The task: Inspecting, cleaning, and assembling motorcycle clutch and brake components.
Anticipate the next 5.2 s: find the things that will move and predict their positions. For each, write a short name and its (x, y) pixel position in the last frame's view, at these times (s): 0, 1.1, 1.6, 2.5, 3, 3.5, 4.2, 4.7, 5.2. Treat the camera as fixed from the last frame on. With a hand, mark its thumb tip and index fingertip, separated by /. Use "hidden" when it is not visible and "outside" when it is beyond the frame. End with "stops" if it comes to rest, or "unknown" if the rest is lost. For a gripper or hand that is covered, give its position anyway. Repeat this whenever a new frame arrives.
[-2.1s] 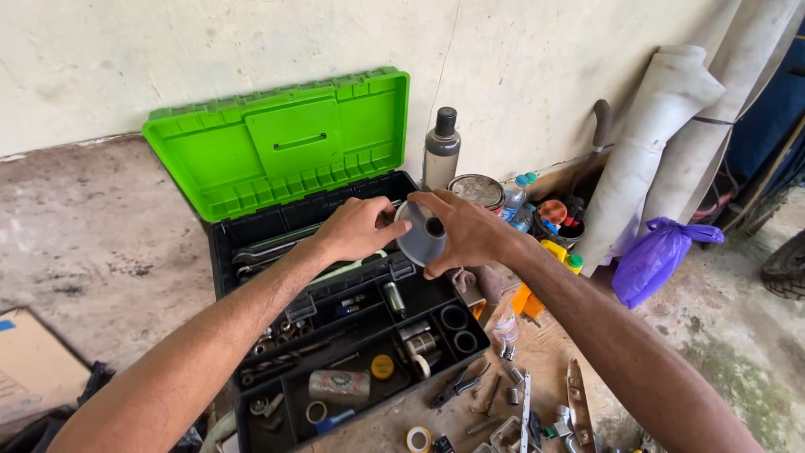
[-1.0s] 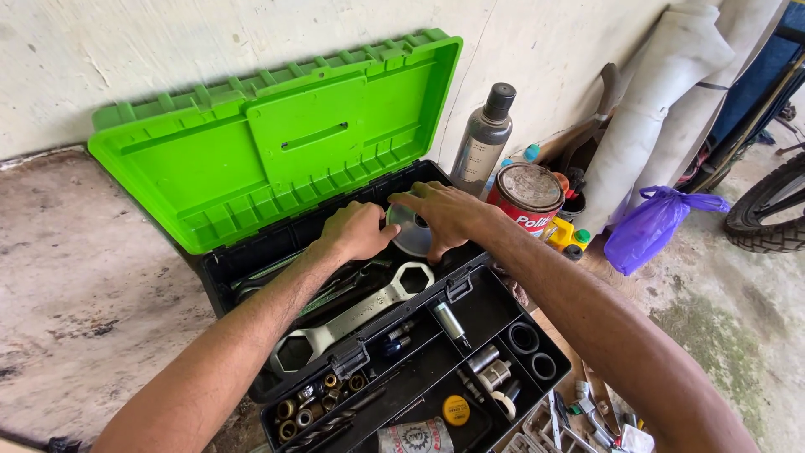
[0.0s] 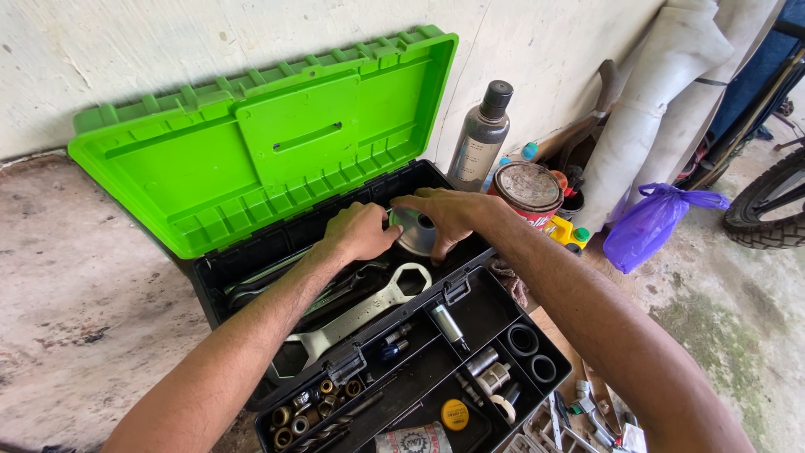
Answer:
round metal pulley disc: (413, 232) (421, 224) (429, 223) (387, 229) stops
left hand: (399, 233)/(382, 223) (417, 243)/(399, 223) (474, 272)/(456, 245) (643, 364)/(618, 339) (632, 412)/(603, 389) outside outside outside outside
right hand: (441, 267)/(391, 199) (472, 264)/(433, 209) (528, 290)/(496, 226) (685, 365)/(656, 312) (668, 399)/(636, 348) outside/(677, 418) outside outside outside

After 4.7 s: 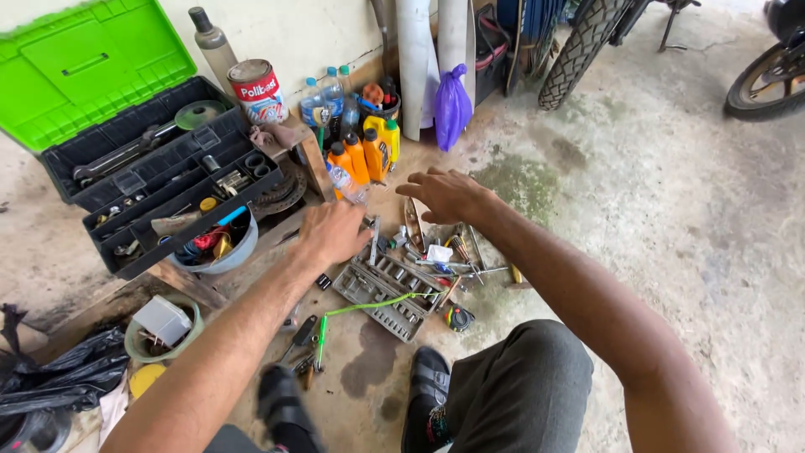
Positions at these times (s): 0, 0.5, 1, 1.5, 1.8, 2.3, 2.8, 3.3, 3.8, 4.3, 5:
hammer with yellow and black handle: (516, 273) (516, 273) (516, 273) (516, 273) (516, 273) (503, 269) (506, 273) (504, 264) (503, 233) (498, 186) (433, 145)
left hand: (370, 234)/(358, 220) (421, 216)/(410, 206) (460, 215)/(452, 206) (472, 229)/(467, 222) (479, 235)/(473, 227) (480, 244)/(477, 231) (465, 239)/(481, 224) (479, 215)/(498, 204) (486, 208)/(485, 192) (492, 174)/(487, 155) (417, 150)/(407, 123)
right hand: (424, 221)/(397, 187) (465, 210)/(441, 179) (488, 220)/(475, 209) (506, 241)/(508, 239) (502, 245)/(506, 230) (504, 247)/(504, 232) (509, 248)/(504, 235) (505, 241)/(485, 222) (515, 223)/(488, 200) (523, 184)/(508, 157) (483, 143)/(467, 114)

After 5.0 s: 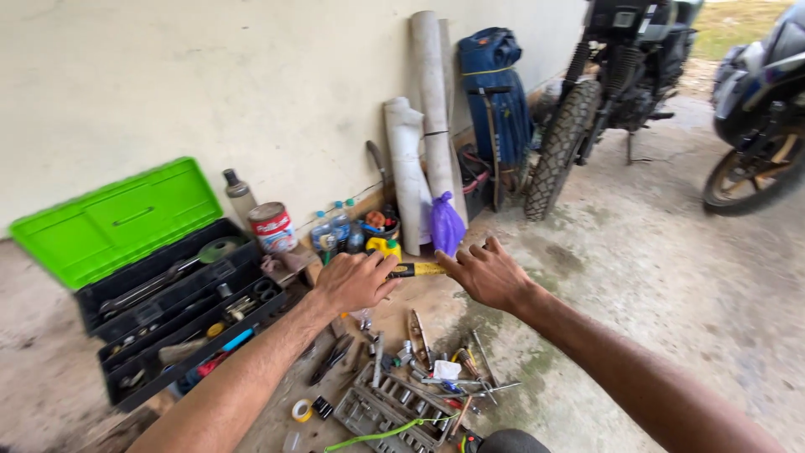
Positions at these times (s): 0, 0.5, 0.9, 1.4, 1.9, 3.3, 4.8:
hammer with yellow and black handle: (421, 268) (333, 283) (280, 273) (224, 256) (218, 239) (205, 251) (235, 290)
brown cleaning rag: (289, 262) (289, 262) (289, 262) (289, 262) (271, 255) (291, 274) (303, 314)
left hand: (399, 282)/(389, 259) (323, 300)/(304, 286) (271, 291)/(249, 283) (226, 282)/(208, 287) (230, 264)/(218, 275) (265, 280)/(245, 283) (287, 324)/(270, 323)
right hand: (456, 273)/(441, 250) (389, 272)/(365, 251) (333, 256)/(305, 240) (296, 259)/(283, 247) (274, 257)/(275, 241) (303, 269)/(288, 265) (308, 301)/(301, 295)

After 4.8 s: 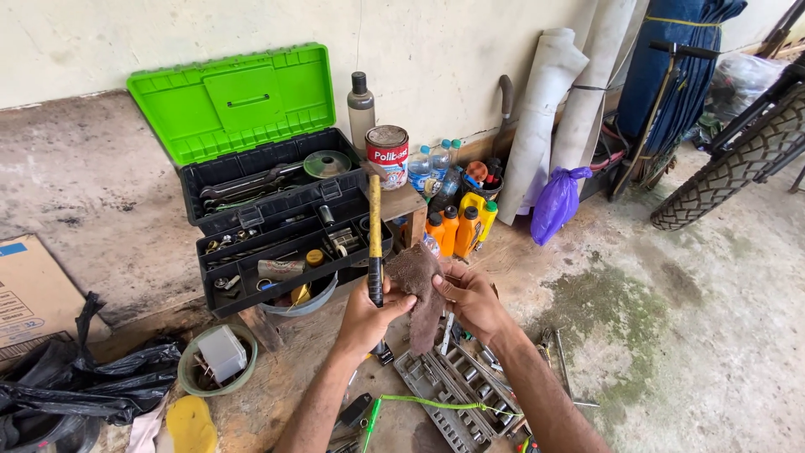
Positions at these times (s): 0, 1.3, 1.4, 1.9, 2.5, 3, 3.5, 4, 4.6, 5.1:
hammer with yellow and black handle: (375, 252) (357, 253) (358, 250) (348, 253) (357, 255) (359, 254) (437, 272) (463, 315) (457, 332) (451, 313)
brown cleaning rag: (419, 287) (415, 304) (419, 303) (421, 312) (417, 296) (420, 313) (453, 272) (474, 285) (479, 297) (486, 282)
left hand: (412, 300)/(392, 293) (405, 300)/(382, 291) (407, 298)/(383, 288) (398, 295)/(374, 287) (405, 297)/(382, 289) (404, 307)/(381, 289) (441, 318)/(427, 309) (462, 350)/(447, 339) (439, 355)/(438, 377) (445, 345)/(442, 338)
right hand: (437, 278)/(427, 268) (430, 282)/(426, 272) (428, 281)/(426, 265) (419, 292)/(419, 266) (425, 293)/(420, 265) (424, 318)/(424, 301) (473, 251)/(444, 244) (472, 259)/(466, 262) (484, 264)/(477, 284) (464, 260)/(466, 272)

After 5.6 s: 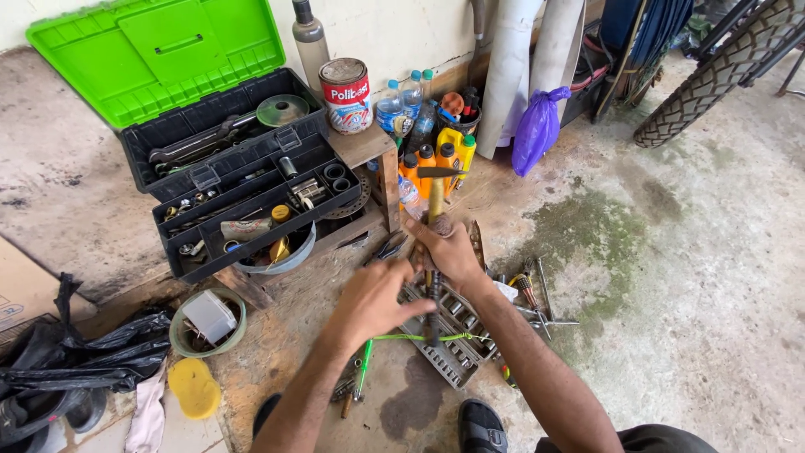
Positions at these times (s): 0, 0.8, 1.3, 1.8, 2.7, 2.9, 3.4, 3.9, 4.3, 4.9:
hammer with yellow and black handle: (434, 252) (416, 257) (411, 246) (387, 253) (306, 266) (288, 270) (375, 262) (380, 287) (356, 299) (350, 306)
brown cleaning rag: (439, 229) (426, 252) (449, 237) (452, 239) (408, 256) (398, 262) (410, 225) (427, 263) (425, 276) (402, 248)
left hand: (429, 308)/(408, 278) (381, 254)/(373, 275) (354, 247)/(347, 273) (334, 243)/(318, 271) (277, 241)/(289, 245) (262, 247)/(283, 260) (384, 267)/(380, 264) (391, 288)/(382, 279) (383, 291)/(369, 285) (376, 294)/(365, 287)
right hand: (409, 225)/(416, 242) (413, 247)/(420, 241) (445, 214)/(449, 217) (446, 249)/(442, 234) (390, 262)/(378, 256) (378, 274)/(381, 234) (398, 238)/(418, 186) (423, 227)/(431, 270) (408, 248)/(406, 274) (397, 227)/(397, 240)

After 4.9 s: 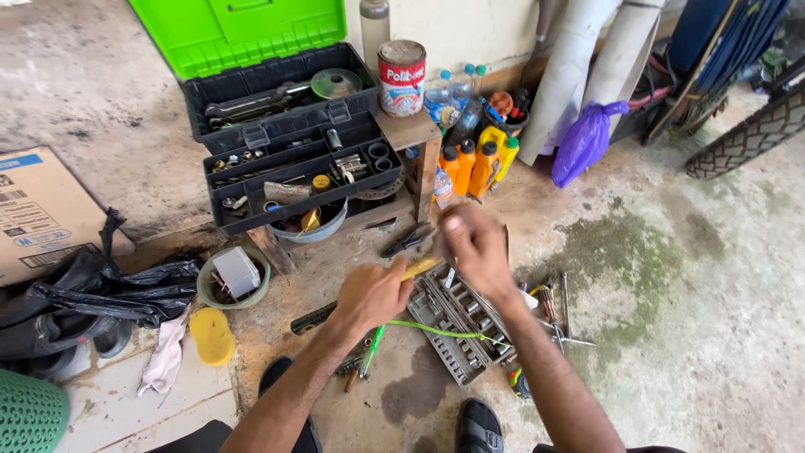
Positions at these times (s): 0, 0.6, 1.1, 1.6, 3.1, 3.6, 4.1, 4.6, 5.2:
hammer with yellow and black handle: (384, 287) (332, 254) (304, 254) (267, 188) (283, 55) (250, 1) (237, 31) (255, 55) (253, 106)
brown cleaning rag: (447, 239) (403, 231) (403, 236) (409, 140) hidden hidden hidden hidden (376, 93)
left hand: (409, 280)/(398, 271) (359, 248)/(356, 242) (331, 249)/(330, 240) (304, 181)/(292, 169) (289, 59)/(285, 65) (257, 18)/(258, 24) (236, 43)/(240, 40) (199, 66)/(196, 46) (215, 96)/(224, 92)
right hand: (447, 217)/(442, 230) (392, 211)/(409, 240) (391, 189)/(414, 236) (412, 141)/(435, 125) (291, 43)/(290, 57) outside (214, 11)/outside (241, 66)/(249, 59) (265, 115)/(270, 110)

